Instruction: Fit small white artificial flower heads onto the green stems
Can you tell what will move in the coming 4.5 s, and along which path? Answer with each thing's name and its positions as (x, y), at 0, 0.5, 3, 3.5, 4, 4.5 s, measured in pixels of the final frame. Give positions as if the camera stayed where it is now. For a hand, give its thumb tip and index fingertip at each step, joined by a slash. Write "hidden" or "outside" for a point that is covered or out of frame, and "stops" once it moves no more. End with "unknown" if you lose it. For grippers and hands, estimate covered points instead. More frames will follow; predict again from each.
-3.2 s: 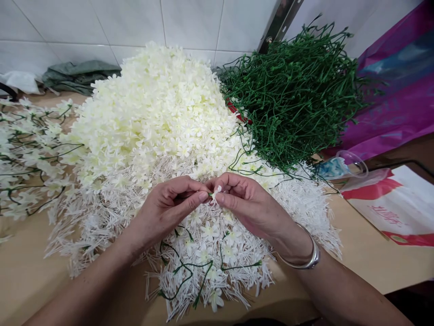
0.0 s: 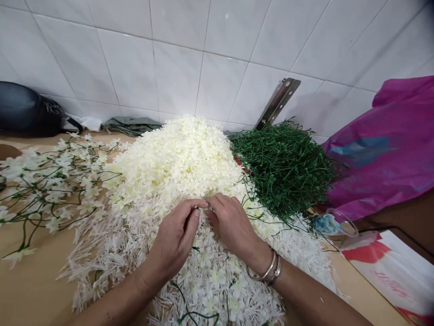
small white flower head: (203, 207) hidden (203, 208) (203, 209) (210, 224) hidden
left hand: (198, 211)/(207, 208) (206, 228)/(209, 226) (199, 212)/(205, 215) (200, 212)/(207, 211) (209, 226)/(216, 222) (213, 233)/(220, 232)
right hand: (212, 209)/(203, 208) (218, 210)/(211, 207) (222, 223)/(214, 229) (216, 223)/(207, 227) (229, 210)/(224, 212) (223, 191)/(222, 194)

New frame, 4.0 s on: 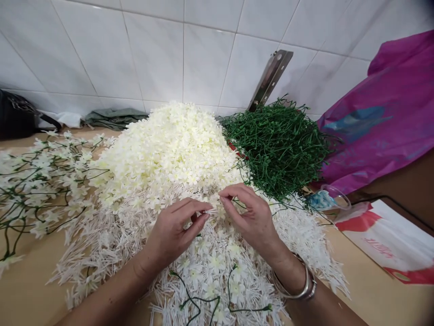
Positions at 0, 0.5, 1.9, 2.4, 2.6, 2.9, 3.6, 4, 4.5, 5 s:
small white flower head: (206, 211) hidden (195, 197) (197, 200) (197, 199) (201, 203) (208, 209) (213, 208) (207, 204) (213, 212)
left hand: (206, 213)/(213, 209) (210, 220)/(217, 218) (203, 200)/(199, 193) (201, 200)/(196, 199) (201, 200)/(194, 198) (208, 201)/(200, 202) (214, 207)/(211, 209) (214, 209)/(214, 210) (212, 208)/(206, 204) (210, 214)/(212, 213)
right hand: (225, 196)/(219, 198) (219, 178)/(217, 181) (221, 203)/(219, 207) (217, 203)/(219, 200) (218, 202)/(223, 199) (216, 208)/(218, 203) (216, 209)/(211, 213) (215, 211)/(212, 216) (213, 213)/(205, 211) (212, 218)/(214, 203)

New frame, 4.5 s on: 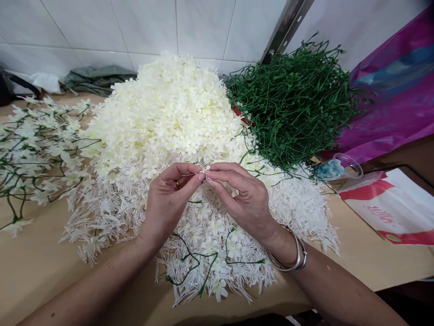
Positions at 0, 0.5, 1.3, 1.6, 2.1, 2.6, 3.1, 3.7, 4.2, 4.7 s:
small white flower head: (205, 171) (211, 179) (217, 177) (209, 171) (212, 173) (212, 171) (209, 174) (214, 171) (218, 175) (216, 180)
left hand: (210, 175)/(204, 171) (208, 181)/(210, 180) (214, 178)/(215, 177) (206, 170)/(206, 172) (210, 173)/(209, 174) (214, 175)/(211, 176) (214, 175)/(208, 173) (211, 176)/(211, 174) (213, 182)/(217, 183) (215, 178)/(218, 182)
right hand: (211, 180)/(202, 179) (210, 185)/(213, 169) (217, 179)/(224, 183) (219, 172)/(224, 172) (216, 175)/(220, 179) (213, 176)/(216, 179) (212, 177)/(214, 184) (214, 178)/(215, 182) (213, 181)/(217, 171) (219, 181)/(215, 187)

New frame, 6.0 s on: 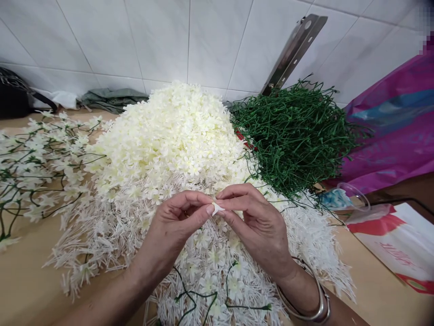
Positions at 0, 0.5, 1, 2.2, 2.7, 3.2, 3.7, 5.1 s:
bent green stem: hidden hidden hidden hidden (197, 229) (197, 229) (197, 229) (188, 227)
small white flower head: (216, 208) (217, 204) (215, 200) (213, 204) (212, 207) (222, 213) (235, 195) (225, 198)
left hand: (218, 205)/(216, 205) (218, 205)/(217, 206) (219, 204)/(215, 198) (216, 205)/(218, 207) (214, 201)/(216, 204) (216, 215)/(224, 212) (204, 203)/(215, 193) (212, 202)/(208, 200)
right hand: (218, 209)/(215, 209) (216, 207)/(221, 210) (215, 202)/(218, 206) (216, 205)/(214, 210) (212, 202)/(216, 199) (224, 210)/(218, 213) (234, 200)/(236, 201) (223, 194)/(221, 196)

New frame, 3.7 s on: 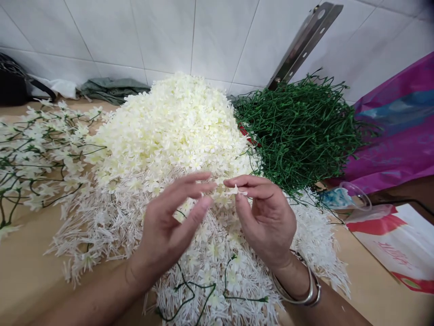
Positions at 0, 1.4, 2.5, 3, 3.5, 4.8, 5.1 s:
bent green stem: (180, 213) (188, 220) (190, 228) (193, 226) (189, 230) (188, 180) (154, 183)
small white flower head: (237, 190) (226, 193) (212, 201) (215, 197) (215, 200) (229, 183) (217, 205)
left hand: (205, 197)/(217, 187) (213, 196)/(209, 195) (210, 201)/(208, 206) (213, 201)/(212, 204) (211, 203)/(211, 207) (195, 184)/(201, 168) (209, 201)/(223, 199)
right hand: (236, 195)/(238, 196) (225, 189)/(223, 191) (209, 199)/(213, 201) (211, 198)/(215, 199) (211, 202)/(216, 201) (227, 185)/(220, 182) (211, 211)/(218, 195)

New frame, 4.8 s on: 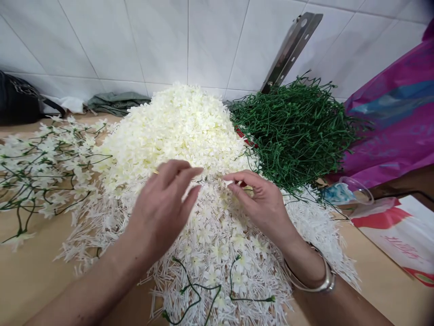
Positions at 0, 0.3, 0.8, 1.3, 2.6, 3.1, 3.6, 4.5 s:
bent green stem: (190, 183) (158, 187) (158, 187) (158, 187) (158, 187) (158, 187) (158, 187) hidden
small white flower head: (229, 183) (218, 204) (192, 185) (207, 196) (220, 199) (223, 203) (226, 201) (234, 198)
left hand: (196, 185)/(202, 170) (210, 201)/(224, 198) (200, 182)/(194, 184) (213, 197)/(207, 195) (215, 202)/(221, 194) (216, 208)/(217, 208) (218, 207)/(221, 205) (183, 186)/(183, 184)
right hand: (227, 185)/(220, 183) (213, 210)/(219, 195) (210, 185)/(203, 189) (232, 191)/(234, 197) (220, 200)/(226, 197) (223, 202)/(224, 206) (228, 201)/(227, 205) (238, 198)/(233, 196)

